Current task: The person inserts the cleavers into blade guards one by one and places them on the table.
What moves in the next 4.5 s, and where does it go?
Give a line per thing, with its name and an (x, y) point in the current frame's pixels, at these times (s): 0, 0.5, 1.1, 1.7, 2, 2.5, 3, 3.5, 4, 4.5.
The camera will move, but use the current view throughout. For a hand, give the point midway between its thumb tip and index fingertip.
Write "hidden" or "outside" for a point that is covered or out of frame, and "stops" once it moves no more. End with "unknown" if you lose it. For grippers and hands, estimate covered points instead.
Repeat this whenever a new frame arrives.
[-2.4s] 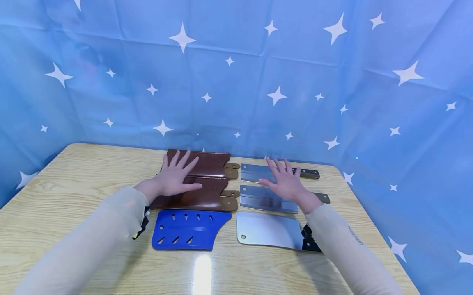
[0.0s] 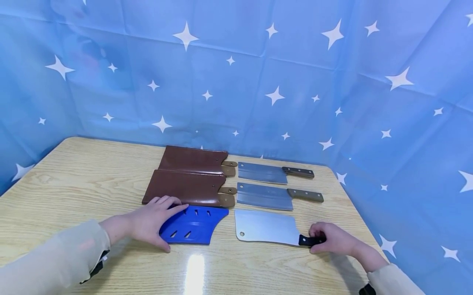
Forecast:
blue plastic blade guard: (188, 225) (190, 229) (190, 209) (189, 188) (189, 188) (188, 188) (188, 189) (188, 190) (186, 193) (192, 194)
black-handled steel cleaver: (285, 229) (289, 230) (291, 215) (278, 205) (274, 206) (272, 210) (271, 210) (272, 213) (271, 213) (271, 199)
left hand: (187, 227) (187, 232) (183, 209) (183, 189) (182, 189) (183, 189) (183, 190) (183, 192) (182, 194) (187, 195)
right hand: (318, 246) (321, 250) (323, 236) (307, 223) (305, 223) (304, 227) (302, 226) (304, 229) (302, 226) (304, 215)

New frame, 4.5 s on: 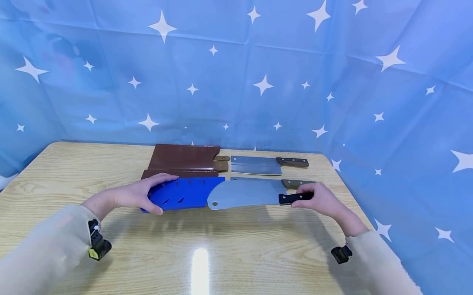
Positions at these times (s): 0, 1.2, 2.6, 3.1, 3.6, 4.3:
blue plastic blade guard: (181, 193) (185, 194) (188, 203) (201, 211) (201, 213) (201, 227)
black-handled steel cleaver: (264, 193) (264, 192) (256, 200) (238, 211) (234, 215) (234, 229)
left hand: (176, 194) (181, 197) (182, 204) (193, 211) (195, 215) (197, 229)
right hand: (298, 207) (303, 201) (296, 208) (279, 215) (270, 219) (271, 231)

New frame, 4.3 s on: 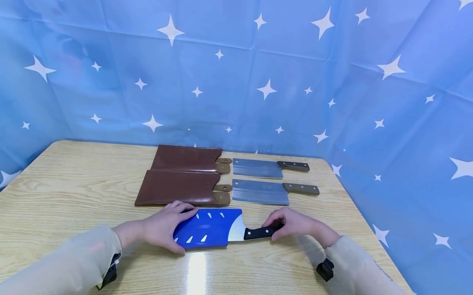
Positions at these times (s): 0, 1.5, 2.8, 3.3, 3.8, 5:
brown leather blade sheath: (183, 188) (183, 188) (183, 186) (184, 185) (187, 189) (206, 187)
cleaver with light wooden handle: (276, 192) (276, 192) (281, 184) (274, 187) (268, 188) (250, 184)
left hand: (199, 230) (183, 181) (174, 192) (177, 189) (181, 189) (201, 187)
right hand: (272, 233) (306, 185) (318, 189) (312, 186) (303, 186) (281, 179)

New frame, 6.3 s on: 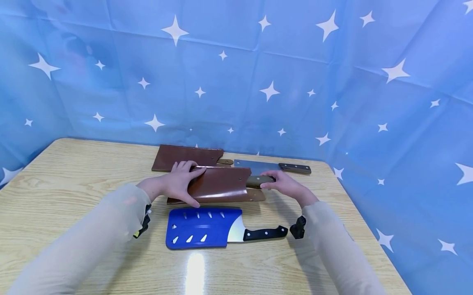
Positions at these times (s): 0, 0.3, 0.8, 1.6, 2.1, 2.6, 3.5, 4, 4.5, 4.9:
cleaver with light wooden handle: (250, 182) (245, 187) (241, 189) stops
brown leather blade sheath: (191, 156) (191, 156) (191, 156) (191, 156) (191, 156) (190, 157) (186, 158) (190, 155) (198, 158) (202, 160)
cleaver with dark wooden handle: (272, 166) (272, 166) (272, 166) (272, 166) (272, 166) (270, 168) (273, 168) (275, 162) (269, 164) (261, 163)
right hand: (264, 182) (263, 188) (261, 191) (279, 174) (296, 167) (299, 170) (305, 173) (308, 164) (301, 164) (292, 163)

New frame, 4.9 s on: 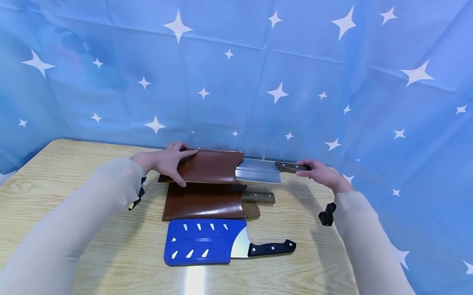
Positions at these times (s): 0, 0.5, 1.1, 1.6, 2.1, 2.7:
brown leather blade sheath: (205, 167) (207, 169) (213, 167) (217, 167) (222, 165) (217, 162)
cleaver with dark wooden handle: (268, 170) (261, 171) (254, 169) (254, 166) (257, 163) (248, 159)
left hand: (198, 166) (199, 168) (206, 166) (209, 165) (215, 165) (211, 164)
right hand: (301, 169) (292, 169) (281, 167) (276, 165) (269, 165) (264, 156)

